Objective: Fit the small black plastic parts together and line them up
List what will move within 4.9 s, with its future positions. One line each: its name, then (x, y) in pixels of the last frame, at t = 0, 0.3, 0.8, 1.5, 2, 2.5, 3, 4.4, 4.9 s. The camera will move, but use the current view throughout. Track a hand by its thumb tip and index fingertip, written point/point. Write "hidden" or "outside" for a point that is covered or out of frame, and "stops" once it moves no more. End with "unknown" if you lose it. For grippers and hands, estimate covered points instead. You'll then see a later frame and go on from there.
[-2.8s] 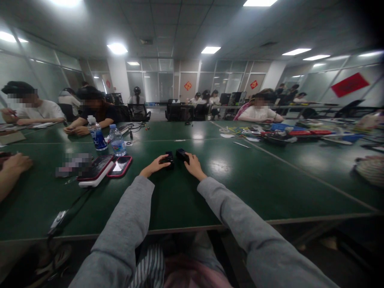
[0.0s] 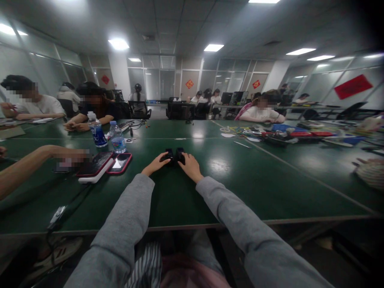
small black module with blue top: (180, 150) (180, 151) (180, 150) (179, 151) (178, 149) (178, 149) (186, 149) (189, 151) (189, 151)
left hand: (170, 160)/(169, 153) (169, 160)/(168, 152) (171, 165)/(169, 152) (172, 167)/(169, 152) (173, 163)/(168, 151) (172, 162)/(167, 150) (172, 161)/(165, 150) (165, 163)/(159, 149) (167, 162)/(167, 155)
right hand: (180, 162)/(183, 154) (180, 162)/(183, 154) (180, 161)/(182, 153) (180, 162)/(182, 152) (176, 161)/(178, 151) (177, 159)/(179, 150) (183, 159)/(187, 149) (175, 156)/(178, 148) (188, 153)/(189, 150)

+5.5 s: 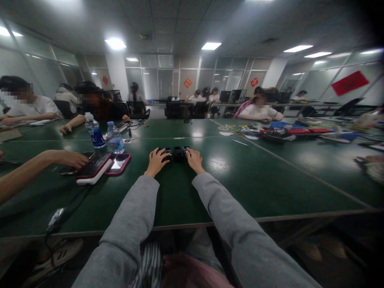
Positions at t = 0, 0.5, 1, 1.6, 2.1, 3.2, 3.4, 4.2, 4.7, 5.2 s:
left hand: (168, 160)/(170, 154) (169, 160)/(170, 154) (166, 158)/(160, 151) stops
right hand: (188, 151)/(187, 148) (178, 157)/(178, 152) (179, 157)/(178, 152) (185, 151)/(183, 147) (187, 153)/(188, 149) (180, 155)/(179, 152) (188, 151)/(187, 148) (186, 156)/(188, 150) stops

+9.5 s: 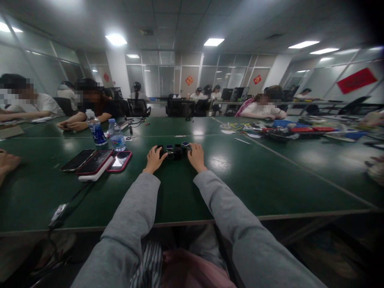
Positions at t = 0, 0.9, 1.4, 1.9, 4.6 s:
black plastic box casing: (178, 151) (178, 151) (178, 151) (178, 151) (298, 184)

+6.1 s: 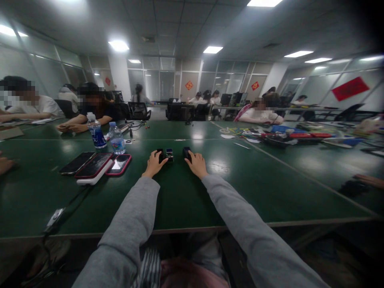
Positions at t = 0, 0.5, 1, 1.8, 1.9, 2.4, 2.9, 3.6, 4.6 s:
small black module with blue top: (169, 155) (169, 154) (173, 155) (173, 155) (173, 154) (174, 155) (176, 156) (176, 156) (179, 157)
right hand: (187, 158)/(190, 151) (171, 165)/(169, 156) (176, 161)/(175, 154) (172, 163)/(171, 154) (172, 164)/(171, 155) (174, 163)/(172, 156) (185, 155)/(184, 150) (195, 155)/(194, 150) (176, 165)/(179, 158)

